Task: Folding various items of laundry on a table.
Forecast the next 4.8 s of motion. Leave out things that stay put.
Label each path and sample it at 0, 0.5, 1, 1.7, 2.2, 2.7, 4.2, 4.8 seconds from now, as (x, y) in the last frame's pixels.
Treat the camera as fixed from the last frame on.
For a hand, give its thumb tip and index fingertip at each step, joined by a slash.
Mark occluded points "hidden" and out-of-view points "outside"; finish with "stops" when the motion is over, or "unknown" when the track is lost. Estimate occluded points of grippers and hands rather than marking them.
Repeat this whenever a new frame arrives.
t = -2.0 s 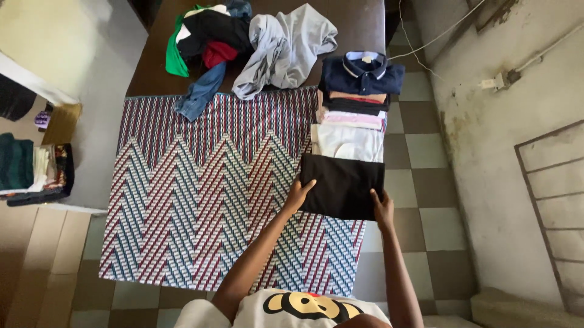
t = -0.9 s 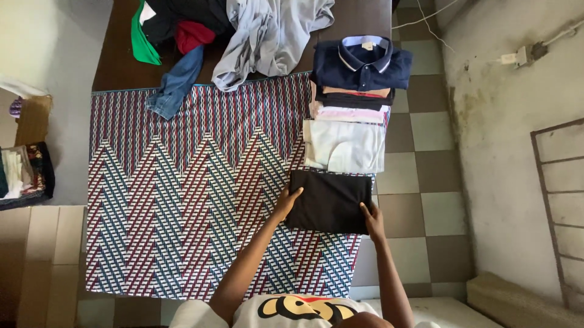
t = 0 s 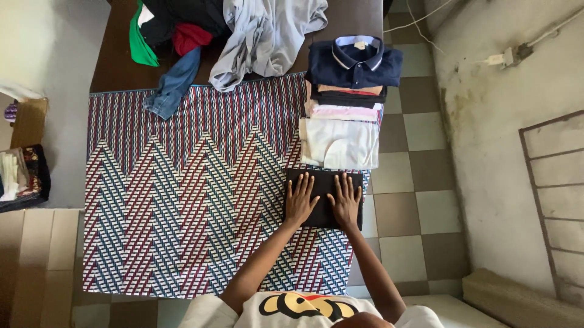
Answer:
folded navy polo shirt: (354, 64) (354, 64) (368, 50) (365, 35) (268, 58) (267, 90) (260, 87) (260, 87)
folded peach top: (349, 89) (349, 89) (349, 89) (349, 89) (349, 89) (349, 89) (344, 50) (310, 75)
left hand: (321, 197)/(313, 175) (320, 168)/(312, 157) (333, 54)/(325, 65) (330, 37)/(322, 32) (241, 66)/(231, 56) (243, 96)/(226, 90) (330, 48)/(317, 43) (284, 79)/(283, 62)
right hand: (327, 193)/(336, 174) (370, 166)/(385, 155) (408, 55)/(406, 65) (398, 39)/(402, 39) (298, 62)/(303, 55) (290, 92)/(302, 87) (366, 46)/(370, 59) (332, 83)/(336, 72)

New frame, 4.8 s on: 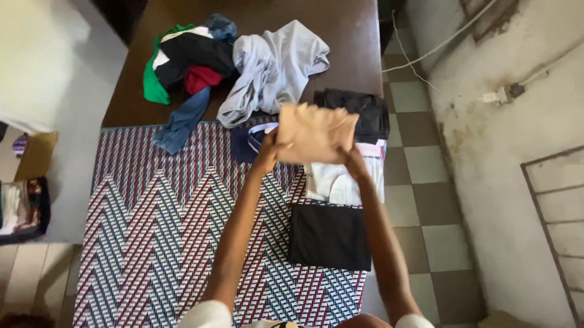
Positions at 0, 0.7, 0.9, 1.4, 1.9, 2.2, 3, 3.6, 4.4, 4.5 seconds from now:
folded peach top: (316, 134) (269, 184) (271, 198) stops
left hand: (291, 146)/(290, 128) (257, 189)/(245, 174) (266, 191)/(250, 174) (268, 198)/(254, 180) (314, 247)/(309, 224) (313, 250)/(307, 225) (318, 248)/(309, 224) (313, 248)/(304, 226) (323, 253)/(312, 238) (325, 253)/(314, 241)
right hand: (338, 146)/(341, 133) (284, 184)/(297, 173) (278, 191)/(286, 168) (282, 194)/(291, 175) (322, 242)/(331, 222) (346, 251)/(362, 237) (354, 253)/(367, 236) (350, 254)/(363, 237) (380, 269)/(379, 244) (390, 271)/(384, 249)

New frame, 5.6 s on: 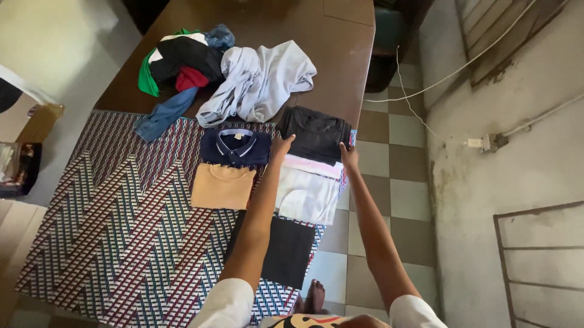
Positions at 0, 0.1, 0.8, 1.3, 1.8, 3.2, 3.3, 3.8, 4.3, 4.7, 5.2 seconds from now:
folded black trousers: (315, 134) (317, 132) (319, 131) (322, 135) (308, 180) (273, 260) stops
left hand: (296, 132)/(282, 137) (296, 133)/(289, 141) (302, 126)/(286, 133) (299, 138)/(299, 131) (282, 190)/(277, 172) (270, 252)/(248, 238) (283, 255)/(259, 240) (288, 252)/(265, 238) (266, 238)/(252, 222) stops
right hand: (340, 142)/(347, 144) (340, 137)/(344, 140) (339, 134)/(344, 144) (339, 140)/(345, 147) (329, 203)/(325, 199) (296, 252)/(313, 241) (297, 242)/(312, 231) (286, 249)/(293, 226) (272, 252)/(279, 229) (274, 252)/(279, 229) (282, 254)/(286, 230)

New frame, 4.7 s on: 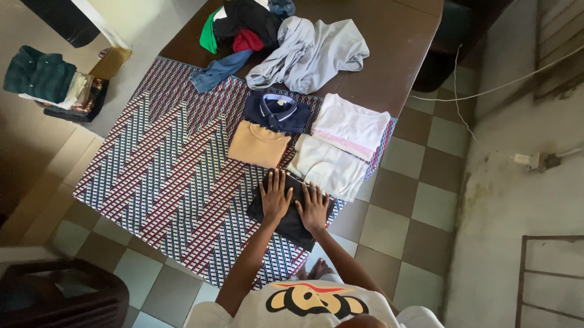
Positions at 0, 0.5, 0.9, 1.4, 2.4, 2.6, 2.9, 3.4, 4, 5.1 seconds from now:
folded white T-shirt: (351, 121) (351, 121) (351, 121) (351, 131) (357, 124) (353, 134) (335, 168) (328, 169) stops
folded pink T-shirt: (343, 143) (343, 143) (343, 143) (343, 143) (343, 143) (343, 143) (343, 143) (343, 143) (343, 143) (351, 132)
left hand: (292, 188)/(283, 170) (293, 187)/(285, 171) (316, 158)/(311, 146) (323, 130)/(312, 125) (334, 120)/(331, 116) (321, 136)/(318, 135) (308, 167)/(304, 166) (317, 166)/(305, 146) (332, 164)/(326, 145) (332, 127)/(323, 122)
right hand: (296, 201)/(305, 182) (303, 205)/(311, 183) (351, 180)/(354, 169) (364, 146)/(368, 146) (370, 134)/(372, 134) (369, 154)/(370, 148) (349, 187)/(350, 185) (350, 180)/(368, 172) (333, 178)/(339, 160) (367, 139)/(372, 137)

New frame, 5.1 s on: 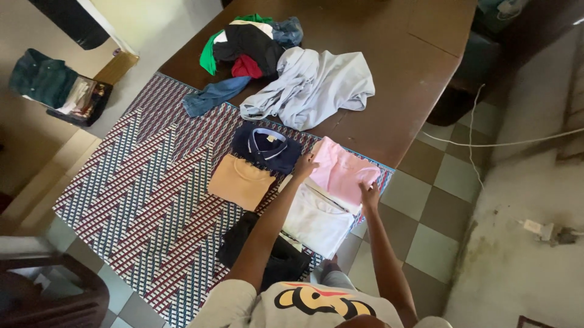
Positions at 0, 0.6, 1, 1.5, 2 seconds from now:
folded pink T-shirt: (342, 172) (242, 168) (235, 175) (228, 178) (228, 178)
folded cream knit top: (328, 196) (328, 196) (328, 196) (328, 196) (323, 171)
left hand: (323, 163)/(315, 155) (221, 160)/(218, 154) (211, 169)/(203, 163) (286, 165)/(284, 155) (312, 165)/(302, 160)
right hand: (359, 182)/(366, 178) (268, 182)/(277, 172) (258, 190)/(265, 183) (328, 186)/(342, 178) (347, 187)/(358, 187)

